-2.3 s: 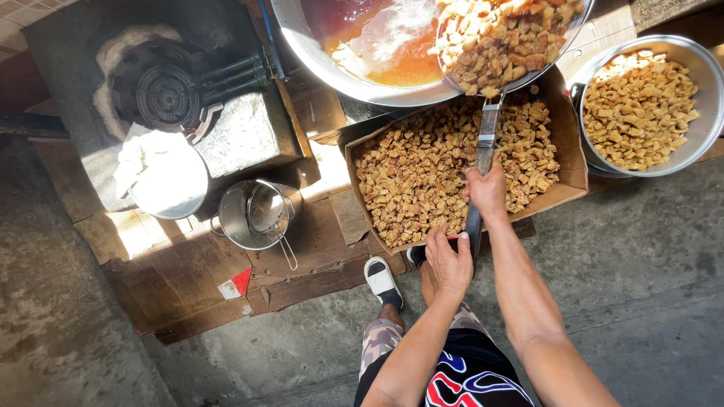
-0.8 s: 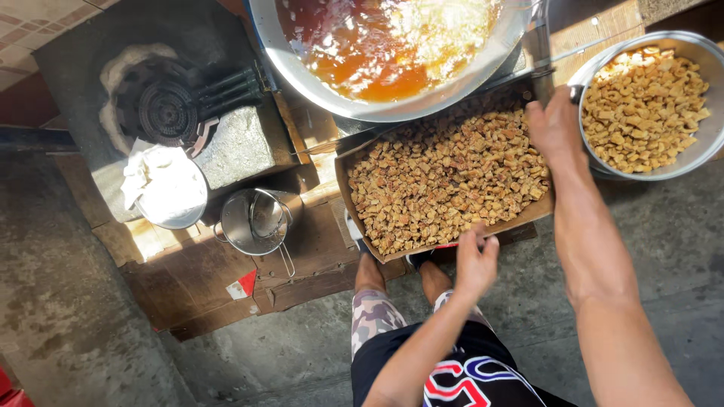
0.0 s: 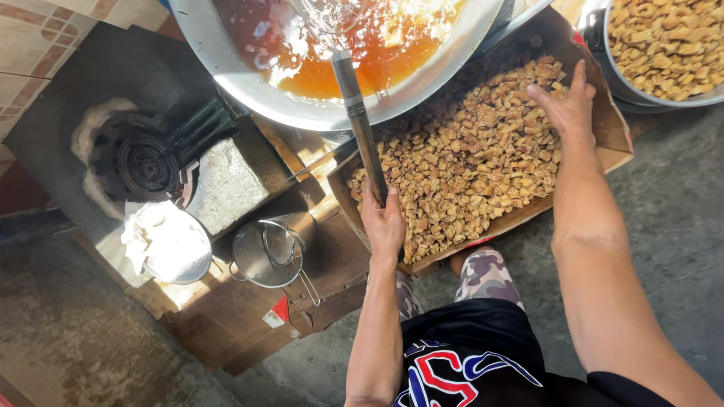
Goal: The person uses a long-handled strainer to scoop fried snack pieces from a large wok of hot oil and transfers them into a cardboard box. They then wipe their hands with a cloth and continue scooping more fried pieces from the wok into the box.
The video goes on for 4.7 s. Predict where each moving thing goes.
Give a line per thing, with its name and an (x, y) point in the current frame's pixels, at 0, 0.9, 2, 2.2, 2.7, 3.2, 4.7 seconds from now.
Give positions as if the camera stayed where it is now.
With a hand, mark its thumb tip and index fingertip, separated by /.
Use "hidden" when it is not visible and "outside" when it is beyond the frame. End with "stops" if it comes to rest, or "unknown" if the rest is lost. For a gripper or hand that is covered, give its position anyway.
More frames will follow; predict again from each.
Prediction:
long-handled wire strainer: (340, 57) (335, 85) (343, 91) (341, 91) (322, 88) (311, 83) (346, 114)
handful of fried pieces: hidden hidden (447, 145) (415, 101) hidden hidden hidden
left hand: (392, 190)/(375, 176) (382, 201)/(373, 190) (376, 219)/(362, 204) (374, 220)/(360, 205) (358, 200)/(340, 184) (358, 198)/(343, 185) (373, 224)/(360, 210)
right hand: (525, 91)/(584, 62) (445, 142)/(477, 118) (452, 136)/(446, 119) (416, 89)/(412, 69) (471, 51)/(484, 34) (472, 100)/(509, 75) (446, 140)/(438, 135)

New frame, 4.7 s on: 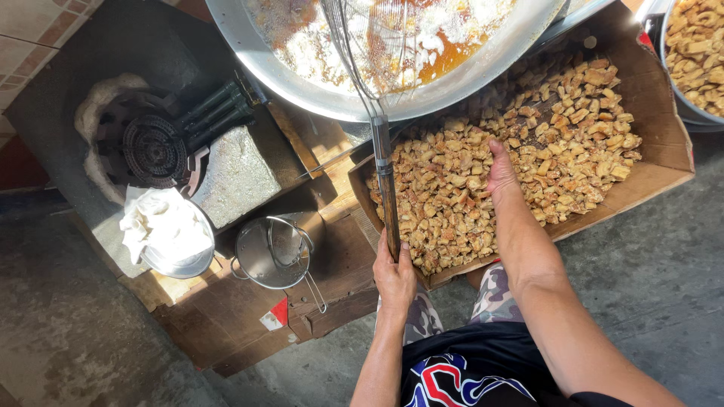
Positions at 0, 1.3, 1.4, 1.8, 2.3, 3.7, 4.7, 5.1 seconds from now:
long-handled wire strainer: (377, 111) (368, 60) (356, 57) (355, 47) (367, 73) (387, 117) (334, 55) (342, 59)
left hand: (404, 243)/(388, 225) (400, 221)/(376, 194) (395, 213)/(370, 187) (403, 210)/(383, 189) (404, 206)/(386, 188) (409, 272)/(394, 252) (369, 215)/(349, 191) (379, 224)/(359, 200)
right hand: (489, 144)/(475, 137) (558, 67)/(543, 51) (546, 128)/(553, 109) (554, 77)/(573, 59) (474, 113)/(495, 109) (499, 153)/(478, 145) (417, 222)/(413, 184) (445, 205)/(447, 165)

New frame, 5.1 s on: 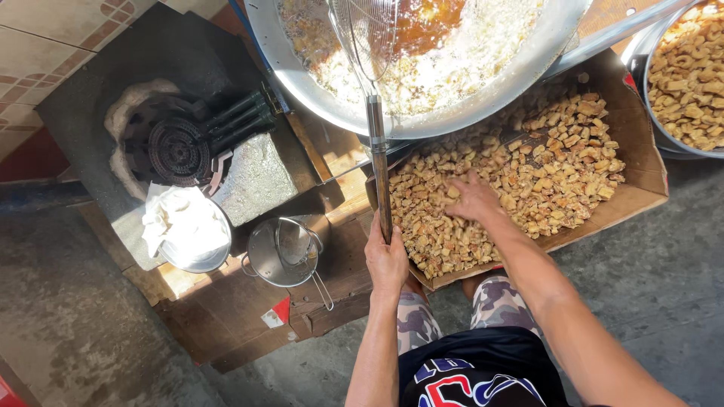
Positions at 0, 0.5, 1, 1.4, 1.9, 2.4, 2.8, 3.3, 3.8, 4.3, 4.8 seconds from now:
long-handled wire strainer: (372, 93) (381, 98) (388, 102) (400, 104) (357, 77) (366, 84) (376, 92) (375, 112) (381, 107) (398, 78) (378, 66)
handful of fried pieces: hidden hidden (476, 184) (452, 93) hidden hidden hidden hidden hidden hidden hidden
handful of fried pieces: hidden hidden hidden hidden hidden hidden hidden hidden (456, 172) outside hidden
left hand: (397, 226)/(379, 206) (400, 229)/(385, 209) (402, 239)/(387, 218) (411, 242)/(396, 219) (376, 207)/(358, 185) (383, 204)/(371, 185) (391, 213)/(378, 196) (386, 229)/(374, 210) (391, 233)/(378, 214) (398, 200)/(383, 177) (381, 193)/(366, 172)
right hand: (447, 214)/(449, 180) (446, 215)/(445, 184) (467, 177)/(464, 163) (466, 71)/(453, 69) (513, 101)/(529, 90) (438, 153)/(467, 126) (418, 182)/(433, 147) (419, 190)/(435, 158) (450, 163)/(449, 148) (441, 27)/outside (415, 222)/(412, 186)

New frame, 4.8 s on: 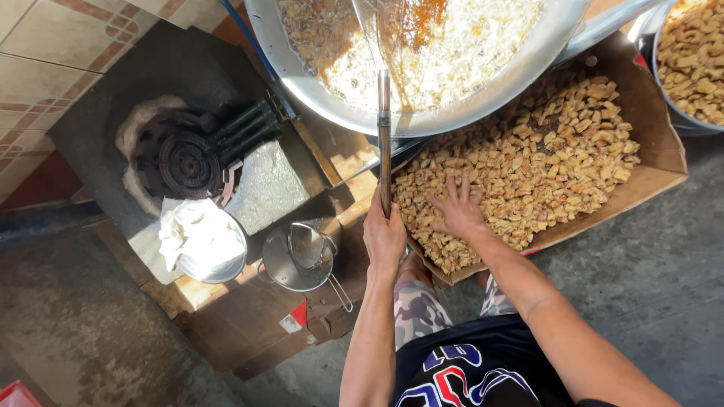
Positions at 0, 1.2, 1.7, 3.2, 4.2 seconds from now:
long-handled wire strainer: (384, 77) (362, 83) stops
right hand: (431, 233)/(425, 196) (432, 194)/(433, 156) (437, 181)/(441, 152) (401, 200)/(397, 167) (417, 193)/(416, 158)

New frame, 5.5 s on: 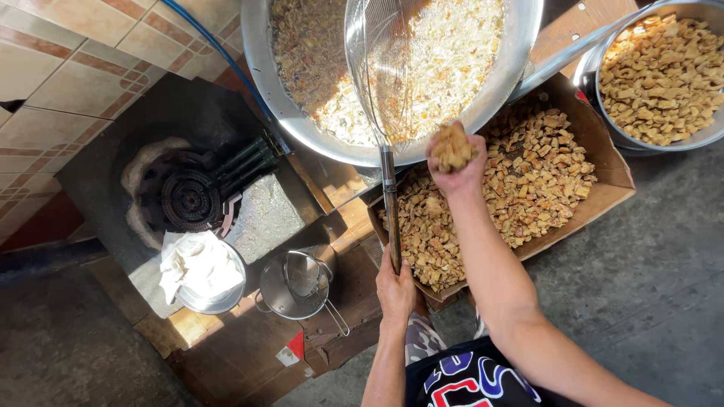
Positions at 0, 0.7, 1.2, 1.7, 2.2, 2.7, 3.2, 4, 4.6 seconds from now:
long-handled wire strainer: (385, 133) (366, 125) (364, 122) (363, 122) (362, 125) (397, 129) (380, 114) (341, 202) (356, 233)
handful of fried pieces: hidden hidden hidden hidden (460, 186) (457, 129) hidden hidden hidden
left hand: (405, 262)/(390, 243) (392, 244)/(376, 225) (391, 238)/(375, 221) (390, 238)/(375, 221) (392, 243)/(377, 226) (406, 257)/(392, 236) (388, 244)/(371, 221) (408, 301)/(405, 293) (405, 335)/(401, 324)
right hand: (461, 132)/(451, 130) (466, 188)/(500, 159) (434, 203)/(455, 172) (437, 200)/(454, 172) (445, 193)/(453, 173) (447, 123)/(449, 108) (458, 132)/(455, 121) (390, 297)/(390, 272) (458, 269)/(480, 238)

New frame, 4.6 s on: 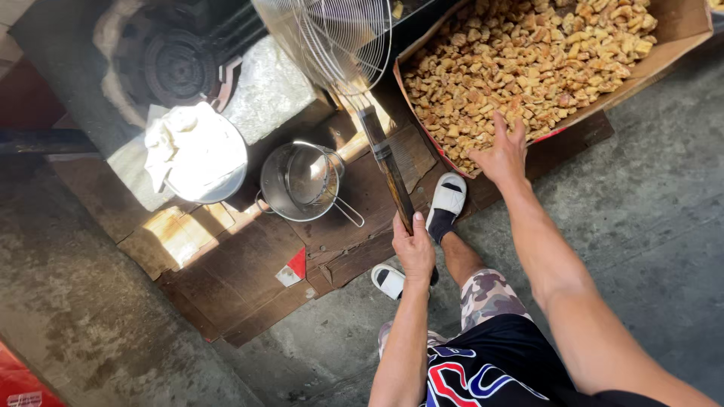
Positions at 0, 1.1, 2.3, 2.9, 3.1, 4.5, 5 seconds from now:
long-handled wire strainer: (362, 99) (297, 142) (250, 7) outside outside outside outside
cardboard box of fried pieces: (537, 62) (493, 76) (505, 56) stops
left hand: (418, 216)/(411, 207) (376, 222)/(376, 219) (315, 105)/(318, 108) (319, 92)/(319, 91) (349, 89)/(343, 85) (389, 86)/(379, 81) (391, 87)/(379, 81)
right hand: (470, 154)/(496, 116) (407, 117)/(403, 111) (381, 77)/(386, 77) (383, 19)/(391, 12) outside (417, 137)/(421, 101) (423, 135)/(424, 102)

